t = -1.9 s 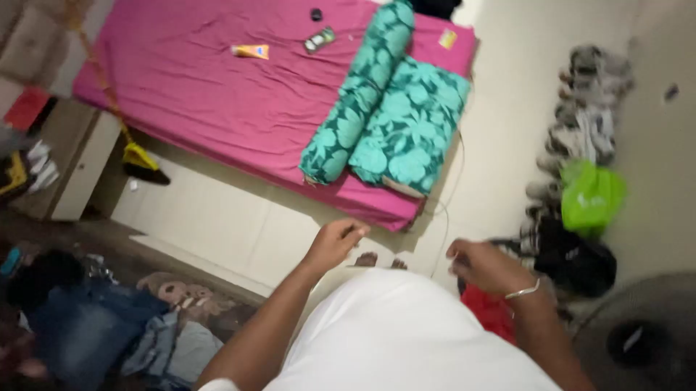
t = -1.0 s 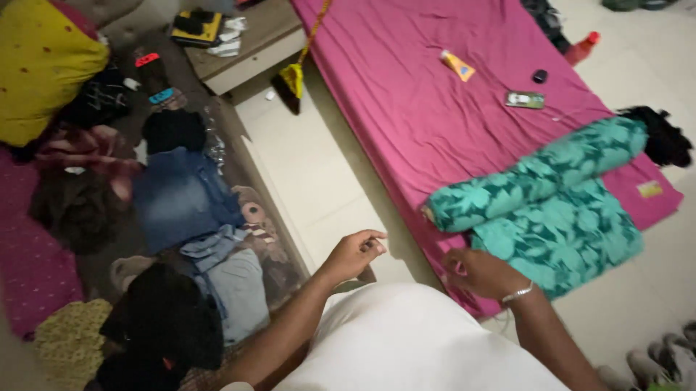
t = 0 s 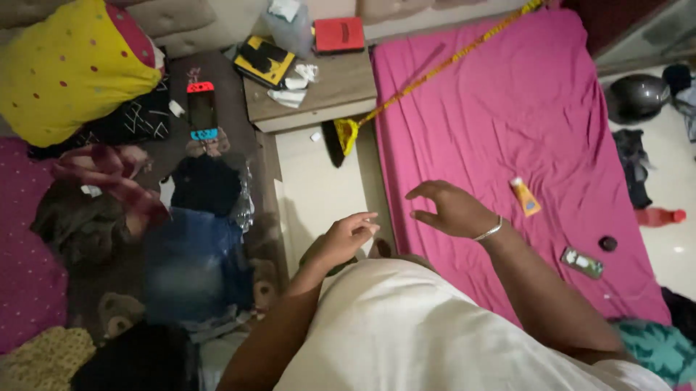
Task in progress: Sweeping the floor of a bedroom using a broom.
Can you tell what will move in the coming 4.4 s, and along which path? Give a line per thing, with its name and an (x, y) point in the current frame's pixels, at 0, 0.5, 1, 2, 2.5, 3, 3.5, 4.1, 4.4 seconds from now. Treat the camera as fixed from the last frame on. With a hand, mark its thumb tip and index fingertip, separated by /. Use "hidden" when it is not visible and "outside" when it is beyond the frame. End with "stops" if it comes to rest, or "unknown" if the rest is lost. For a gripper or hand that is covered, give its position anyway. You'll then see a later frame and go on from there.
yellow broom with leopard-print handle: (435, 72) (435, 72) (454, 58) (436, 123) (405, 174) (341, 181) (359, 173) (382, 248) (365, 244)
left hand: (371, 228)/(375, 214) (348, 117)/(348, 102) (352, 69)/(349, 56) (362, 77)/(359, 74) (357, 145)/(357, 135) (364, 206)/(354, 201) (367, 216)/(374, 199) (390, 299)/(404, 280) (381, 296)/(390, 280)
right hand: (413, 217)/(407, 199) (388, 102)/(384, 72) (475, 57)/(482, 31) (475, 116)/(465, 111) (441, 197)/(434, 180) (346, 218)/(339, 202) (370, 235)/(374, 212) (410, 329)/(405, 308) (403, 332)/(397, 312)

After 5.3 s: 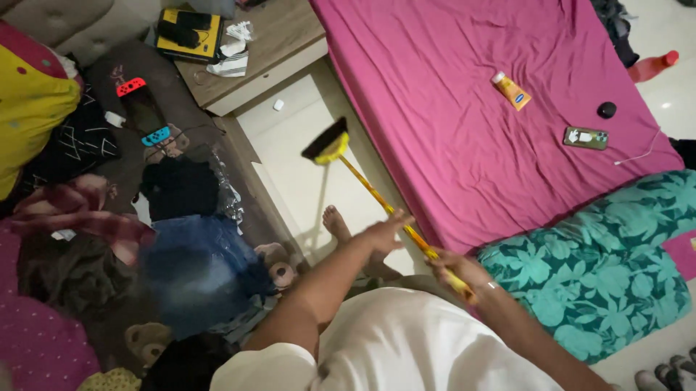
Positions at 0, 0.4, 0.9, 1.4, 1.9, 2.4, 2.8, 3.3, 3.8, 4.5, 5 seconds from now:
yellow broom with leopard-print handle: (383, 203) (395, 220) (394, 228) (376, 320) (371, 323) (385, 338) (423, 361) outside (420, 385) outside outside
left hand: (400, 244)/(409, 213) (417, 251)/(424, 242) (427, 251)/(411, 245) (421, 321)/(408, 319) (403, 319)/(404, 310) (411, 332)/(408, 315) (442, 355)/(441, 336) (472, 379)/(469, 369) (438, 359)/(436, 349) outside/(427, 389) outside
right hand: (438, 262)/(429, 256) (463, 295)/(449, 278) (502, 303)/(460, 325) outside outside outside outside outside outside outside outside

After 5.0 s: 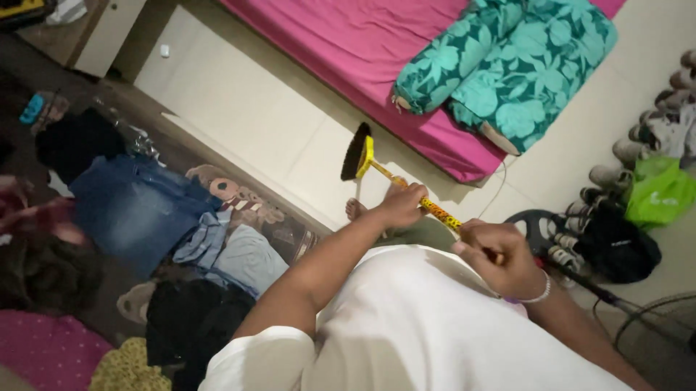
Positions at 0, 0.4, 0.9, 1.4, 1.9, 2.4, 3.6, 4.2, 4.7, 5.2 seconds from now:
yellow broom with leopard-print handle: (396, 180) (388, 149) (476, 194) (380, 175) (428, 193) (509, 193) (499, 274) (548, 359) (609, 342) (641, 337)
left hand: (425, 210)/(422, 196) (399, 176)/(401, 167) (490, 226)/(487, 215) (394, 188)/(387, 185) (445, 211)/(441, 200) (504, 221)/(503, 211) (444, 287)/(455, 289) (481, 345)/(493, 353) (523, 327)/(530, 334) (547, 328)/(555, 339)
right hand: (459, 249)/(492, 263) (470, 221)/(492, 236) (582, 255)/(597, 278) (462, 224)/(491, 229) (545, 241)/(584, 245) (633, 248)/(659, 274) outside outside outside outside

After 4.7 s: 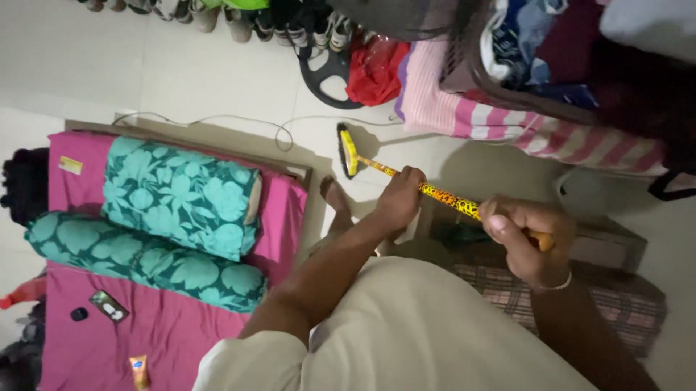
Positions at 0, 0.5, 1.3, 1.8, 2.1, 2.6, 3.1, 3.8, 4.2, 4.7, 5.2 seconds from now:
yellow broom with leopard-print handle: (390, 172) (372, 138) (293, 105) (278, 85) (241, 64) (343, 139) (461, 193) (389, 180) (414, 185) (378, 127) (349, 113)
left hand: (416, 193)/(422, 183) (407, 174)/(416, 163) (339, 140)/(342, 129) (329, 124)/(330, 114) (295, 101)/(291, 96) (385, 185)/(394, 173) (470, 224)/(481, 214) (405, 202)/(411, 193) (440, 215)/(443, 207) (414, 159)/(420, 150) (395, 154)/(403, 146)
right hand: (491, 214)/(503, 239) (452, 174)/(448, 186) (386, 128)/(378, 151) (342, 102)/(348, 125) (285, 105)/(297, 122) (433, 173)/(446, 203) (550, 248)/(539, 253) (506, 235)/(505, 259) (550, 275)/(527, 285) (475, 129)/(468, 168) (439, 113)/(444, 153)

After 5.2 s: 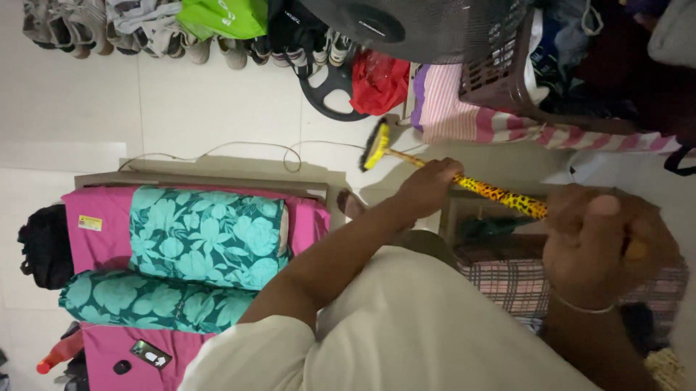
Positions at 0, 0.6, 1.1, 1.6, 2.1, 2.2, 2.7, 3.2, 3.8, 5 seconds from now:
yellow broom with leopard-print handle: (421, 164) (344, 156) (305, 145) (305, 119) (239, 66) (247, 53) (244, 42) outside (28, 26) outside
left hand: (449, 184)/(457, 176) (375, 172)/(378, 166) (343, 163)/(342, 153) (346, 140)/(347, 132) (295, 98)/(292, 84) (305, 93)/(302, 74) (270, 72)/(266, 51) (138, 52)/(133, 39) (124, 65)/(122, 55) (98, 62)/(84, 50)
right hand: (597, 211)/(580, 231) (437, 177)/(443, 196) (391, 178)/(398, 195) (386, 124)/(398, 145) (329, 62)/(350, 75) (325, 52)/(347, 64) (218, 2)/(236, 23) outside outside outside

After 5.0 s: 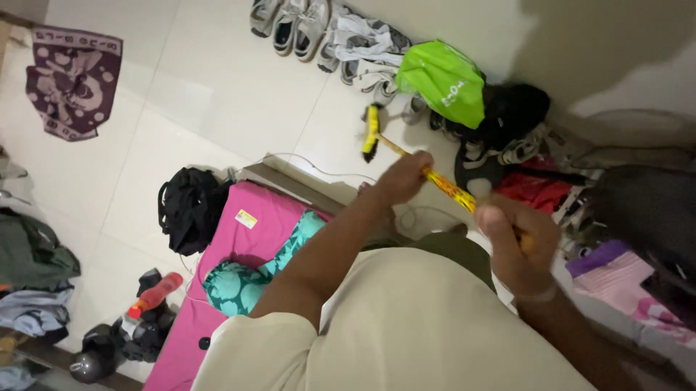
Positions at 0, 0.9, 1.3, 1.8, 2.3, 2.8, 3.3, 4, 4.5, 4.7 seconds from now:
yellow broom with leopard-print handle: (403, 153) (318, 132) (312, 105) (266, 39) outside outside outside outside outside (72, 40)
left hand: (427, 177)/(427, 168) (355, 148)/(355, 139) (373, 129)/(370, 111) (322, 67)/(316, 58) (338, 43)/(340, 28) (172, 16)/(170, 5) (162, 28)/(162, 22) (110, 60)/(116, 55) (71, 66)/(80, 64) (106, 109)/(122, 106)
right hand: (490, 210)/(483, 230) (384, 155)/(386, 173) (423, 107)/(446, 144) outside/(325, 5) outside outside outside outside outside outside

